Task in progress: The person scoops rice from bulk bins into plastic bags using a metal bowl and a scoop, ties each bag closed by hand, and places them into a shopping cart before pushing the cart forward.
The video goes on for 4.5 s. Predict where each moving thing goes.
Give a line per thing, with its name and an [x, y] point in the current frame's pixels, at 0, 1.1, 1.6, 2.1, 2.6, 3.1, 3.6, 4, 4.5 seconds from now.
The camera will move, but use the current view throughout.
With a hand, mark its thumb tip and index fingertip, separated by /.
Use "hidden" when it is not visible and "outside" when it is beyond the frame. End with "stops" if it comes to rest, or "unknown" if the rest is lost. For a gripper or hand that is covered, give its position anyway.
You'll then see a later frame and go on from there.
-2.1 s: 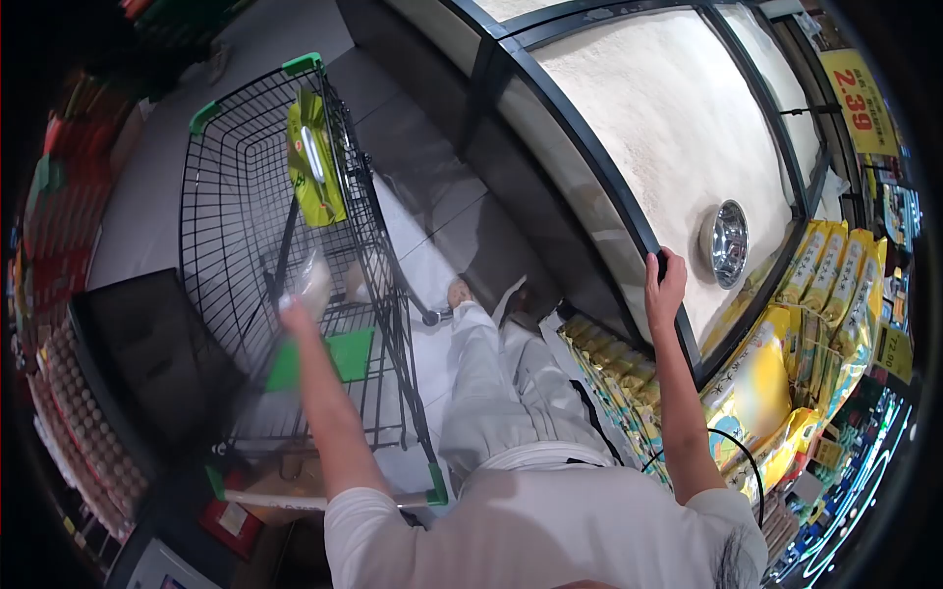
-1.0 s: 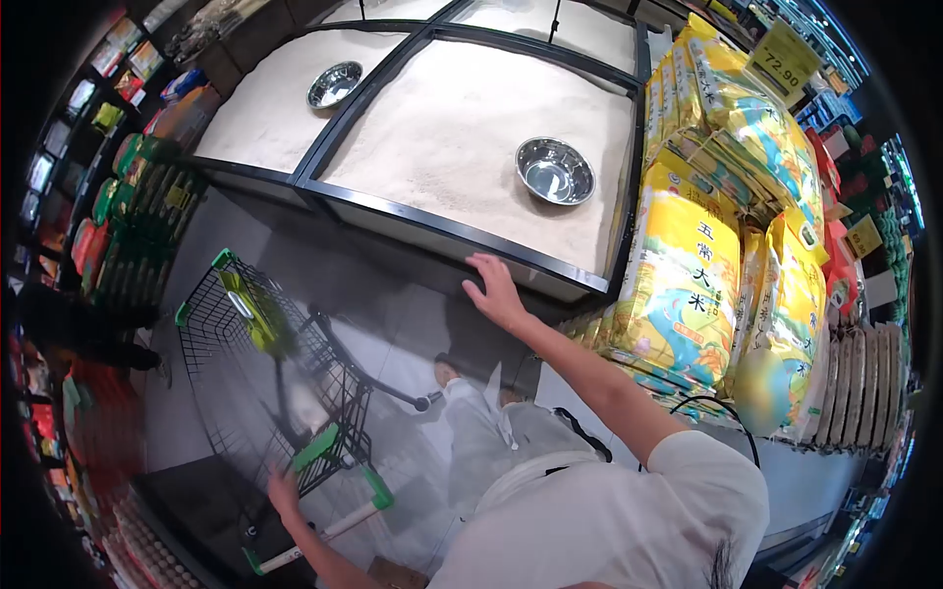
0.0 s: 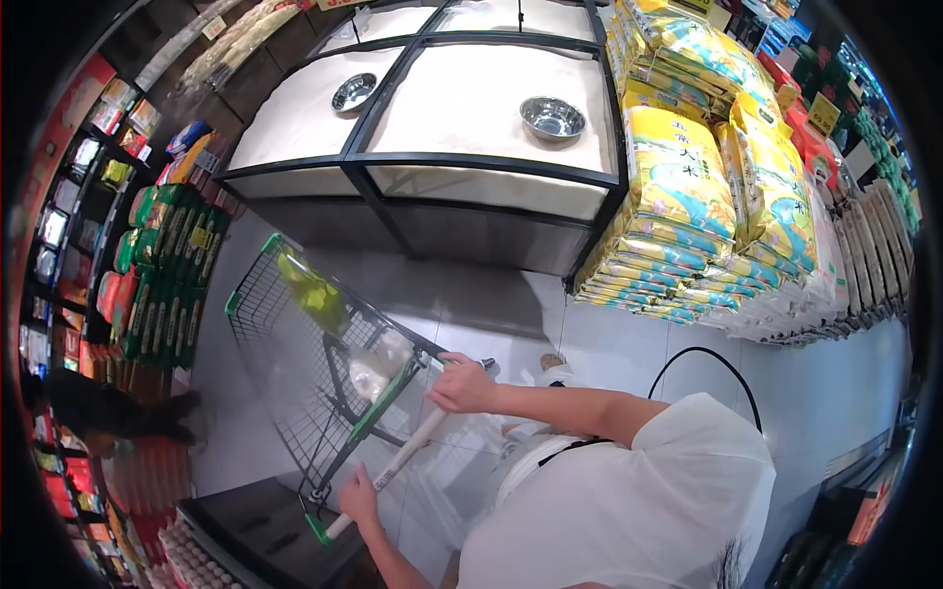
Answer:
wire shopping cart with green trim: [332, 375] [240, 296] [209, 272] [199, 247] [196, 213] [199, 183] [213, 148] [232, 120] [253, 93]
left hand: [358, 465]/[363, 479] [223, 335]/[229, 347] [182, 304]/[186, 315] [163, 275]/[165, 284] [158, 240]/[160, 248] [164, 205]/[164, 212] [178, 167]/[178, 172] [195, 135]/[194, 140] [215, 102]/[214, 107]
right hand: [430, 396]/[448, 396] [260, 268]/[278, 271] [210, 253]/[224, 256] [186, 234]/[194, 237] [178, 209]/[185, 211] [183, 178]/[187, 181] [197, 144]/[200, 147] [213, 118]/[216, 121] [232, 89]/[234, 92]

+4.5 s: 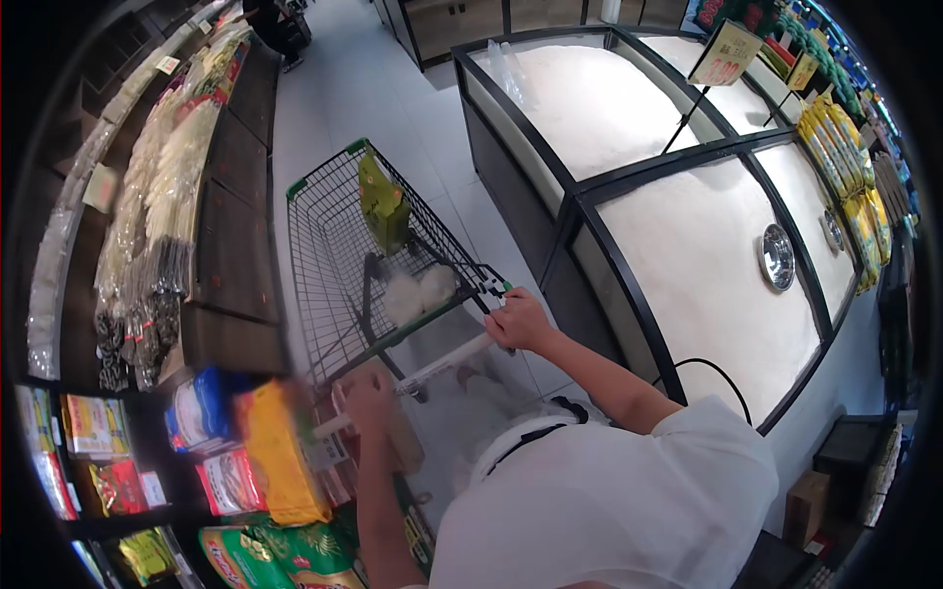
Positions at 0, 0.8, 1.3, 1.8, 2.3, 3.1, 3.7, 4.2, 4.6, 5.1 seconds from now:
wire shopping cart with green trim: [383, 272] [378, 137] [385, 92] [401, 64] [428, 46] [495, 31] [542, 34] [580, 38] [607, 41] [635, 54]
left hand: [380, 373]/[378, 384] [344, 170]/[340, 186] [344, 112]/[338, 121] [354, 73]/[347, 80] [384, 46]/[376, 51] [458, 20]/[452, 25] [514, 17]/[508, 20] [557, 19]/[552, 22] [588, 24]/[583, 26] [619, 32]/[614, 34]
right hand: [488, 317]/[502, 324] [429, 148]/[440, 158] [408, 96]/[416, 106] [399, 65]/[403, 72] [419, 45]/[421, 50] [489, 28]/[489, 35] [540, 29]/[539, 35] [581, 34]/[581, 39] [610, 38]/[611, 42] [628, 54]/[638, 57]

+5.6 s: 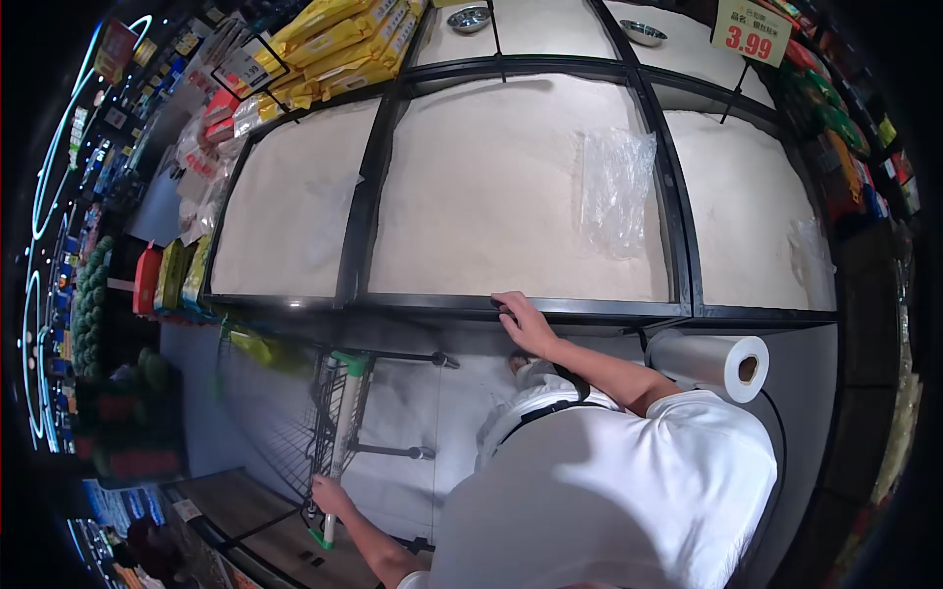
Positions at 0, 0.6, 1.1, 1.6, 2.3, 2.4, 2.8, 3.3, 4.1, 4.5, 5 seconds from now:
wire shopping cart with green trim: [287, 420] [275, 404] [274, 385] stops
clear plastic bag for rice: [327, 218] [327, 218] [327, 221] [334, 226] [319, 219] [318, 228] [318, 215] [323, 229] [321, 227] [320, 226] [306, 211]
translucent plastic scoop: hidden hidden hidden hidden hidden hidden [320, 188] [320, 188] [313, 183] [303, 176] [307, 191]
left hand: [315, 475]/[323, 482] [300, 452]/[303, 457] [248, 409]/[255, 415] [332, 222]/[329, 221] [301, 211]/[309, 209] [303, 211]/[312, 209] [278, 222]/[285, 218] [295, 239]/[299, 228] [303, 235]/[287, 220] [289, 221]/[272, 208] [288, 198]/[285, 175]
right hand: [503, 317]/[495, 296] [431, 256]/[427, 238] [342, 188]/[352, 161] [331, 247]/[323, 237] [326, 216]/[344, 198] [338, 216]/[347, 195] [346, 201]/[345, 182] [298, 184]/[311, 181] [334, 186]/[339, 186] [325, 179]/[328, 179] [320, 188]/[319, 183]

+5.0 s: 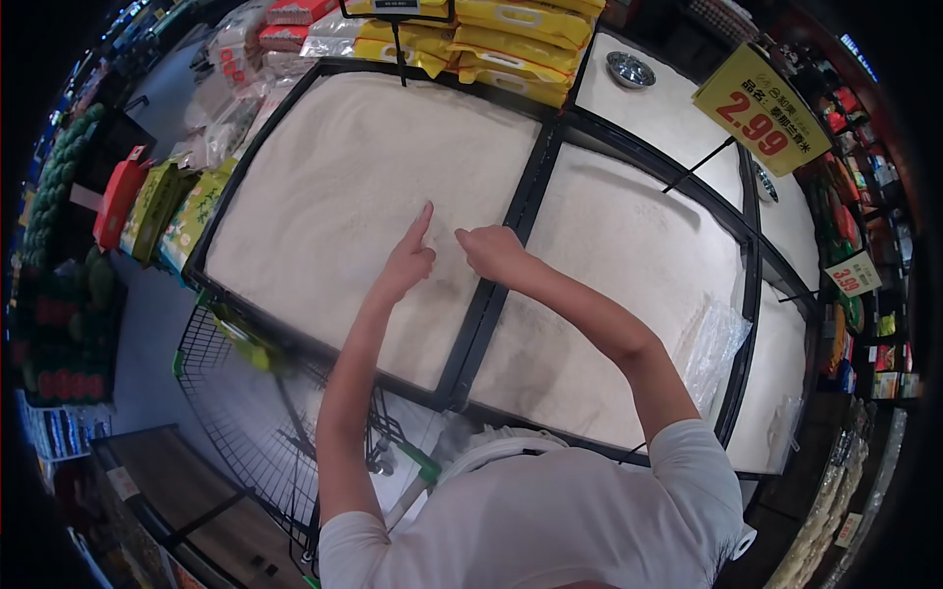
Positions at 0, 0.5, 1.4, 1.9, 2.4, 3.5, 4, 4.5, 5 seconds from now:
clear plastic bag for rice: [442, 280] [390, 264] [401, 270] [404, 283] [387, 272] [329, 227] [356, 250] [399, 246] [481, 230]
translucent plastic scoop: [449, 247] [459, 208] [458, 210] [419, 251] [466, 199] hidden hidden [479, 203] [479, 203]
left hand: [427, 255]/[424, 204] [356, 269]/[334, 229] [366, 257]/[344, 219] [368, 254]/[346, 216] [352, 266]/[332, 228] [264, 206]/[251, 172] [344, 181]/[348, 166] [388, 186]/[384, 189] [466, 330]/[333, 215]
right hand: [475, 256]/[471, 244] [524, 223]/[517, 203] [509, 233]/[504, 226] [458, 249]/[447, 233] [509, 206]/[511, 192] [374, 156]/[379, 162] [326, 165]/[329, 163] [402, 288]/[411, 201] [393, 277]/[373, 228]

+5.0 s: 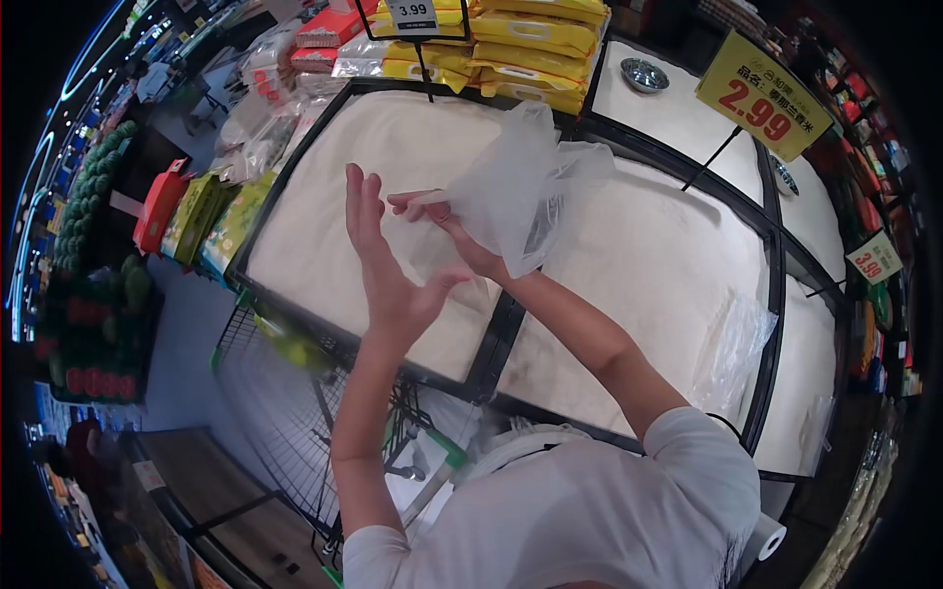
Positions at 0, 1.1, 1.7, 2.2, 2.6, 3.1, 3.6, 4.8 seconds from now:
clear plastic bag for rice: [494, 206] [472, 299] [475, 288] [485, 318] [486, 323] [502, 330] [528, 358] [343, 520]
left hand: [477, 276]/[370, 180] [437, 268]/[448, 259] [489, 296]/[478, 291] [470, 307]/[465, 293] [456, 296]/[458, 296] [488, 301]/[492, 294] [522, 345]/[525, 323] [326, 517]/[310, 501]
right hand: [420, 244]/[403, 209] [462, 295]/[458, 275] [475, 295]/[474, 276] [482, 317]/[475, 299] [482, 314]/[484, 295] [510, 317]/[502, 301] [522, 333]/[526, 317] [407, 516]/[397, 497]

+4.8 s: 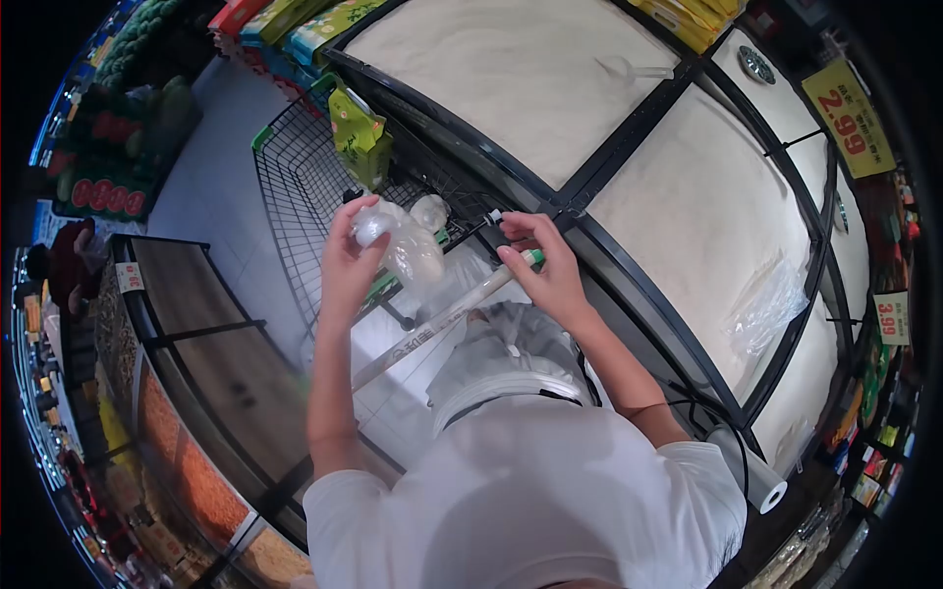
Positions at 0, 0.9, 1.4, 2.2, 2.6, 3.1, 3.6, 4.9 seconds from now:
wire shopping cart with green trim: [368, 228] [347, 212] [359, 205] [396, 270] [442, 354] [509, 428] [589, 474] [660, 519]
clear plastic bag for rice: [404, 250] [350, 262] [358, 257] hidden hidden hidden hidden hidden
left hand: [386, 235]/[379, 203] [336, 264]/[341, 257] [336, 268]/[334, 267] [362, 380]/[342, 357] [412, 461]/[387, 437] [455, 521]/[439, 499] [521, 560]/[508, 545] outside
right hand: [501, 256]/[504, 222] [461, 264]/[454, 254] [450, 270]/[451, 267] [493, 345]/[503, 345] [539, 431]/[546, 428] [574, 509]/[582, 499] [628, 546]/[634, 537] [753, 540]/[753, 537]

